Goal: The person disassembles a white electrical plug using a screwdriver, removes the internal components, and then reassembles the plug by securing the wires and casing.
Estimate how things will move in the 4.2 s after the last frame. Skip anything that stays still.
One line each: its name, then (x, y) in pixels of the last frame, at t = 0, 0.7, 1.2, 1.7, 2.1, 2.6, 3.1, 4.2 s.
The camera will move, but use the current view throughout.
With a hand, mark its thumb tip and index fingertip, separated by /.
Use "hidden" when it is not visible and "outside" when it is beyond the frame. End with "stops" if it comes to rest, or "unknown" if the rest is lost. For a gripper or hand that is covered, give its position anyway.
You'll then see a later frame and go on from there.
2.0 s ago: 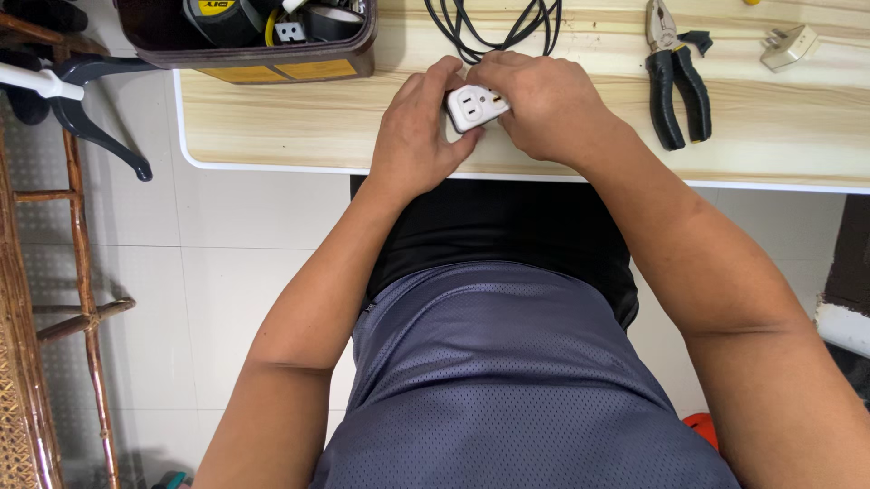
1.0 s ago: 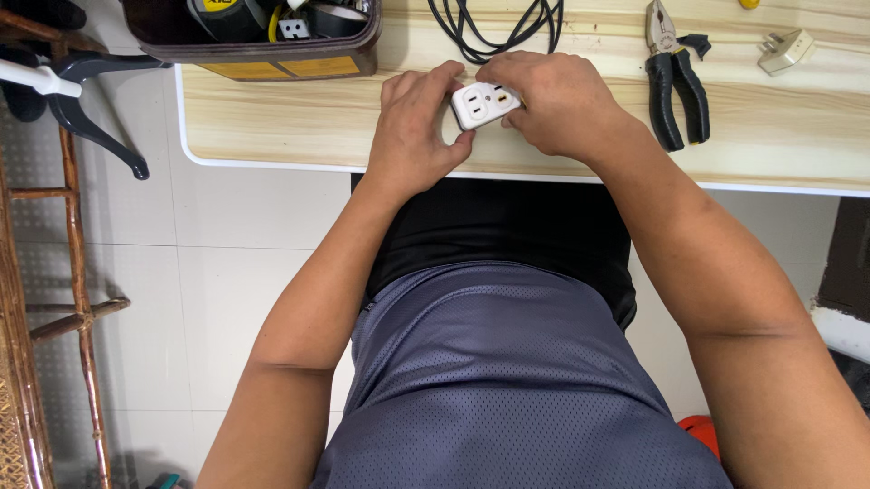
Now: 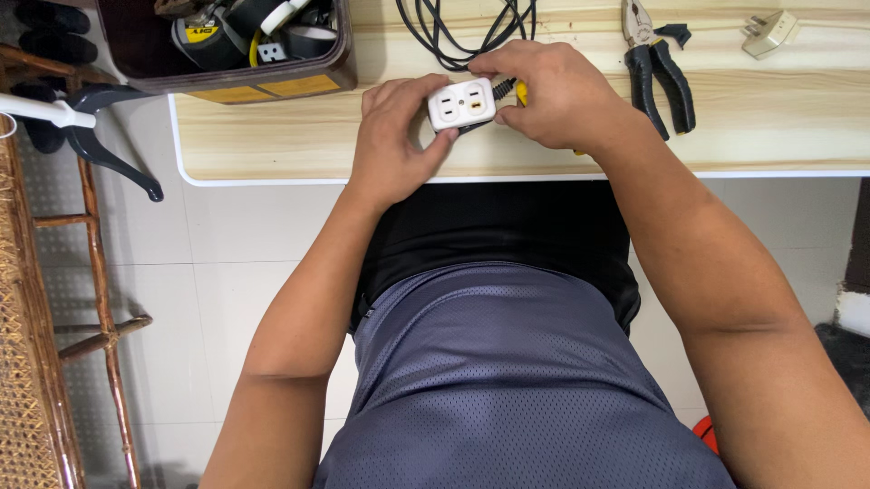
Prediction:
yellow and black screwdriver: (523, 94) (550, 105) (512, 111) (496, 115) hidden hidden hidden (497, 110)
left hand: (453, 135)/(444, 80) (461, 136)/(430, 59) (459, 141)/(434, 69) (450, 144)/(433, 82) (452, 144)/(440, 99) (453, 141)/(436, 98) (451, 136)/(442, 95) (459, 135)/(448, 93)
right hand: (496, 119)/(476, 66) (507, 131)/(503, 60) (478, 136)/(462, 81) (471, 137)/(457, 92) (472, 131)/(456, 90) (481, 132)/(457, 83) (490, 125)/(463, 80) (479, 123)/(466, 83)

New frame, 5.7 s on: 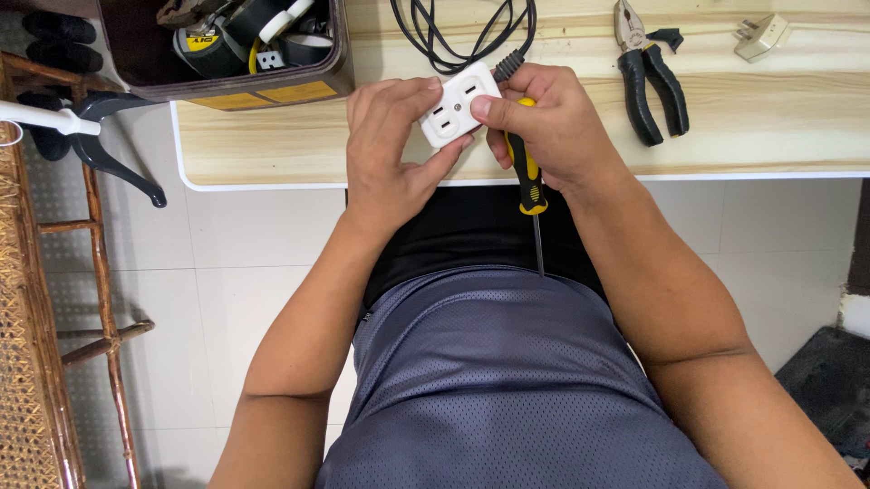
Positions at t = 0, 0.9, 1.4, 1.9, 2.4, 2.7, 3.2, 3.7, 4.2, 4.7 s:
yellow and black screwdriver: (527, 177) (527, 166) (513, 170) (517, 173) (514, 169) (511, 168) (512, 172) (507, 170) stops
left hand: (466, 140)/(438, 91) (470, 140)/(434, 74) (464, 130)/(428, 74) (458, 133)/(429, 85) (464, 136)/(434, 80) (465, 138)/(437, 82) (468, 138)/(440, 84) (447, 146)/(415, 73) (406, 149)/(405, 76) (476, 141)/(435, 84)
right hand: (476, 103)/(475, 105) (514, 59)/(518, 80) (511, 68)/(515, 94) (523, 58)/(512, 81) (523, 60)/(514, 79) (518, 60)/(514, 86) (512, 80)/(505, 88) (513, 76)/(517, 84) (518, 65)/(520, 80) (507, 73)/(510, 85)

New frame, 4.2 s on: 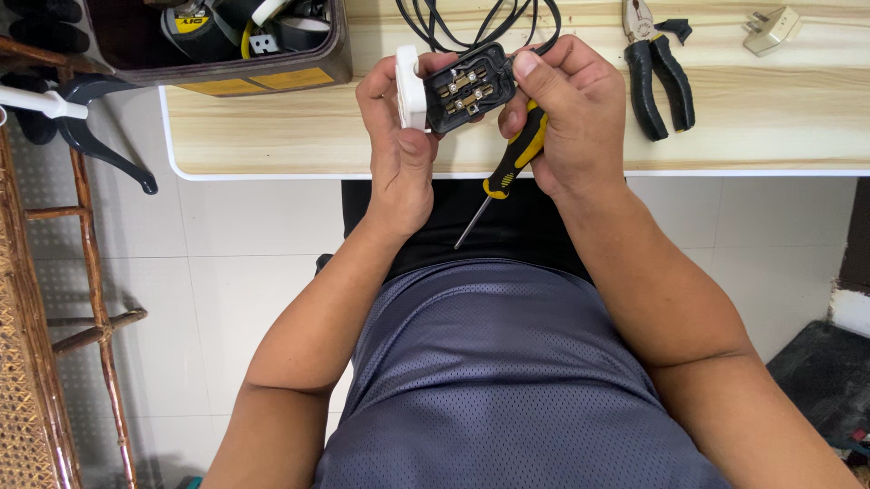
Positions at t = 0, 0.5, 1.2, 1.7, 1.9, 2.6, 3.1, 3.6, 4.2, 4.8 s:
white extension socket: (446, 90) (459, 101) (459, 109) (452, 103) (458, 106) (463, 102) (462, 112) stops
black power cord: (477, 24) (469, 27) (507, 21) (540, 15) (505, 21) (460, 24) (410, 22) stops
yellow and black screwdriver: (511, 163) (507, 165) (510, 161) (512, 166) (517, 166) (520, 165) (561, 166) (583, 36) (496, 57) (490, 58)
left hand: (408, 140)/(407, 65) (479, 133)/(438, 73) (464, 128)/(448, 84) (456, 115)/(439, 79) (470, 115)/(449, 73) (462, 118)/(452, 72) (471, 140)/(456, 91) (471, 146)/(454, 95) stops
right hand: (524, 55)/(526, 70) (513, 63)/(516, 75) (508, 88)/(506, 89) (492, 122)/(502, 87) (480, 108)/(494, 101) (484, 93)/(490, 97) (478, 108)/(502, 124) (553, 13)/(554, 31) outside/(495, 18) (456, 29)/(456, 28)

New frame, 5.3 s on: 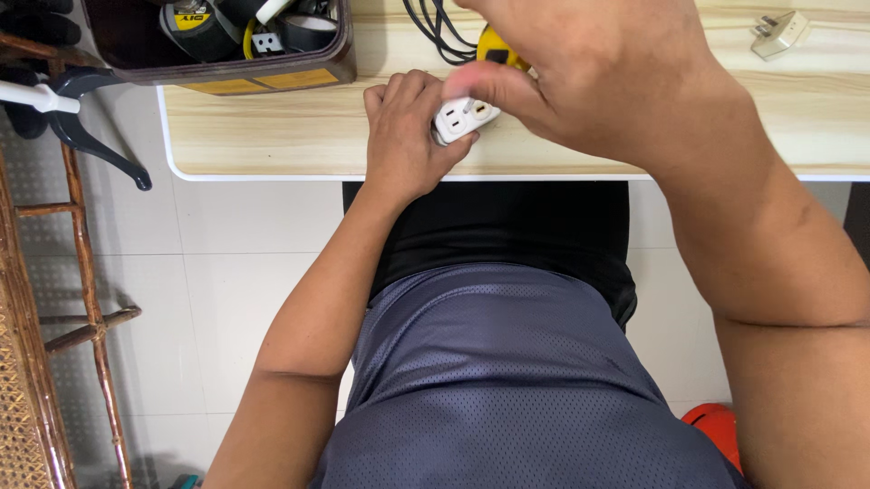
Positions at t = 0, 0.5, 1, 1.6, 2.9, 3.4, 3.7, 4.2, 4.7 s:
white extension socket: (466, 117) (466, 114) (467, 117) (465, 116) (468, 115) (450, 131) (463, 122) stops
yellow and black screwdriver: (498, 52) (480, 56) (484, 38) (492, 36) (503, 29) (481, 76) (491, 40) (501, 45) (496, 54)
right hand: (469, 78)/(491, 16) (490, 61)/(536, 2) (450, 84)/(485, 23) (458, 93)/(492, 3) (463, 69)/outside (436, 107)/(490, 46) (450, 75)/outside (472, 90)/(510, 6) (458, 89)/(516, 20)

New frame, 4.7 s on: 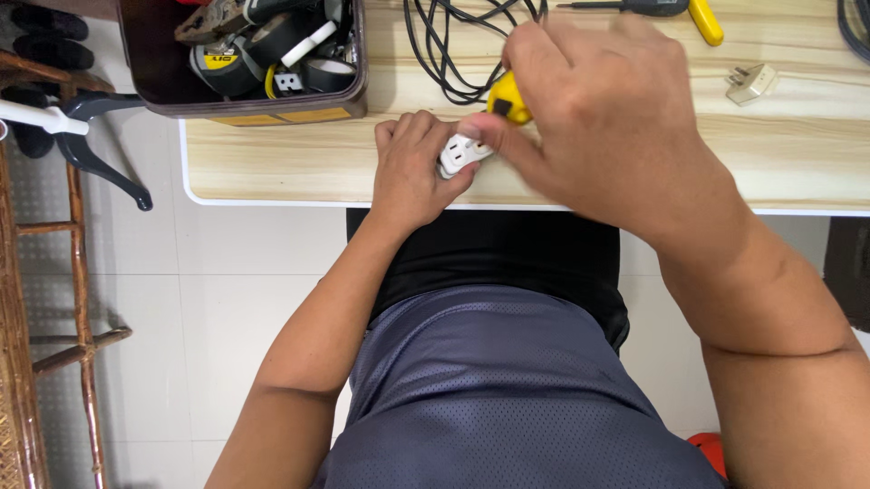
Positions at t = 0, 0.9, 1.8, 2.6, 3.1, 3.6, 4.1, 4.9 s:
yellow and black screwdriver: (507, 101) (493, 124) (474, 101) (505, 89) (537, 76) (517, 88) (467, 89) (452, 107)
right hand: (472, 129)/(526, 73) (514, 156)/(499, 111) (512, 121)/(480, 75) (499, 119)/(566, 75) (539, 91)/(598, 56) (514, 104)/(546, 52) (539, 89)/(485, 96) (537, 101)/(484, 113)

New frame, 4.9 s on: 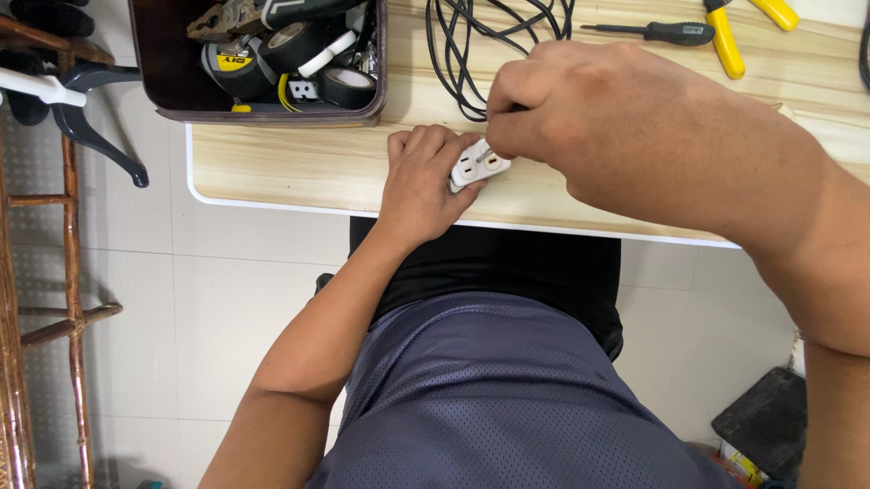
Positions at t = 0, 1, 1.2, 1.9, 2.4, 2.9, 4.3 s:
yellow and black screwdriver: (489, 147) (509, 138) (523, 130) (652, 98) (595, 114) (571, 77) (571, 77)
small black screwdriver: (661, 33) (661, 33) (661, 33) (661, 33) (661, 33) hidden (481, 152)
right hand: (567, 139)/(511, 144) (547, 153)/(552, 112) (534, 141)/(586, 118) (640, 112)/(680, 104) (573, 142)/(619, 108) (698, 41)/(688, 36) (523, 153)/(497, 148)

